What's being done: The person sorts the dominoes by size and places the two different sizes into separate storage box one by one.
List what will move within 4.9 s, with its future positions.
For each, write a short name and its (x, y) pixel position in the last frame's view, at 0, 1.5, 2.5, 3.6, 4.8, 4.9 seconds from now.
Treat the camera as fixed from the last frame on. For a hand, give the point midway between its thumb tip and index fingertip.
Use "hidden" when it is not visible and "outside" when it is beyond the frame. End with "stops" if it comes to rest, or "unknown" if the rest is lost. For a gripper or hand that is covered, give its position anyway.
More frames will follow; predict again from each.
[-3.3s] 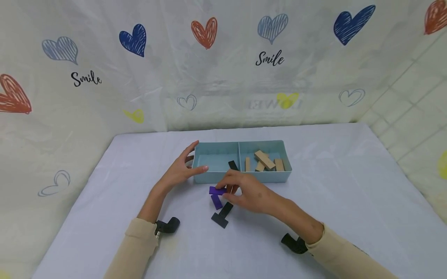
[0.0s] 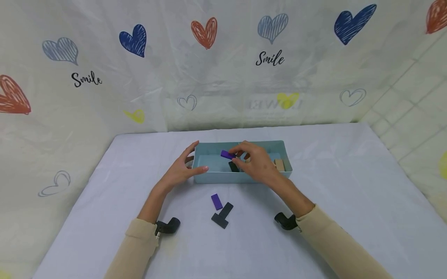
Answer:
right hand: (237, 158) (235, 169) (234, 183) (235, 199) (232, 214) (232, 215)

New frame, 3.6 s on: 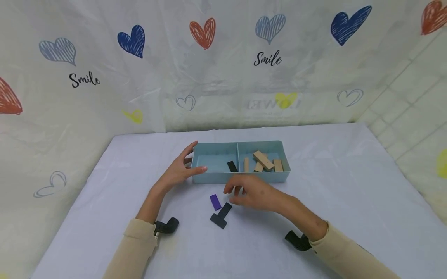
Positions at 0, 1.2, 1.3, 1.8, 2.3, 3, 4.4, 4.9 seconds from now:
black domino: (225, 210) (225, 210) (225, 210) (225, 211) (227, 212) (226, 198) (227, 172) (226, 164)
right hand: (234, 198) (231, 213) (231, 214) (232, 214) (233, 213) (233, 202) (234, 176) (233, 167)

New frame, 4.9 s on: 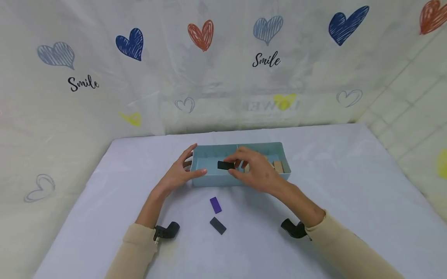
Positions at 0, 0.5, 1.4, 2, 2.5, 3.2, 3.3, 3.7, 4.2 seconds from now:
black domino: (226, 166) (227, 159) (225, 154) (222, 172) stops
right hand: (232, 169) (233, 162) (232, 157) (233, 154) (231, 159) (227, 170) (227, 173) (227, 180) (225, 188)

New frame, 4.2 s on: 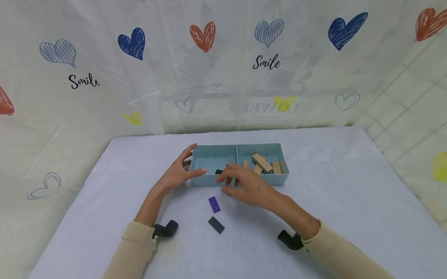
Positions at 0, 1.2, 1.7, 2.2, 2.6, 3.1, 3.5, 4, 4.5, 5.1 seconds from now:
purple domino: (214, 205) (214, 205) (214, 205) (215, 205) (215, 205) (215, 202) (213, 193) (215, 183) (217, 173) (220, 163)
right hand: (225, 188) (223, 206) (222, 209) (220, 209) (217, 211) (217, 208) (215, 197) (217, 187) (220, 176) (223, 165)

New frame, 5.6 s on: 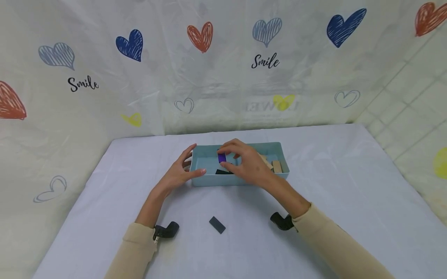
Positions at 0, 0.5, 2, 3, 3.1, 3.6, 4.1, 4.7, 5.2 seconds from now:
right hand: (225, 160) (226, 157) (228, 159) (223, 173) (223, 175) (221, 184) (220, 193) (219, 201) (219, 213)

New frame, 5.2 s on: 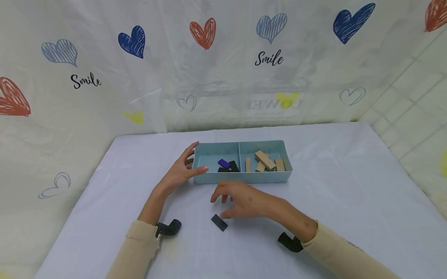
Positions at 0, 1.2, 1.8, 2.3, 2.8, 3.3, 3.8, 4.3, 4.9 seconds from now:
black domino: (219, 222) (219, 222) (219, 222) (217, 216) (216, 204) (215, 195) (215, 182) (217, 170) (221, 156)
right hand: (221, 212) (224, 224) (224, 226) (222, 219) (220, 208) (219, 197) (220, 185) (221, 173) (225, 158)

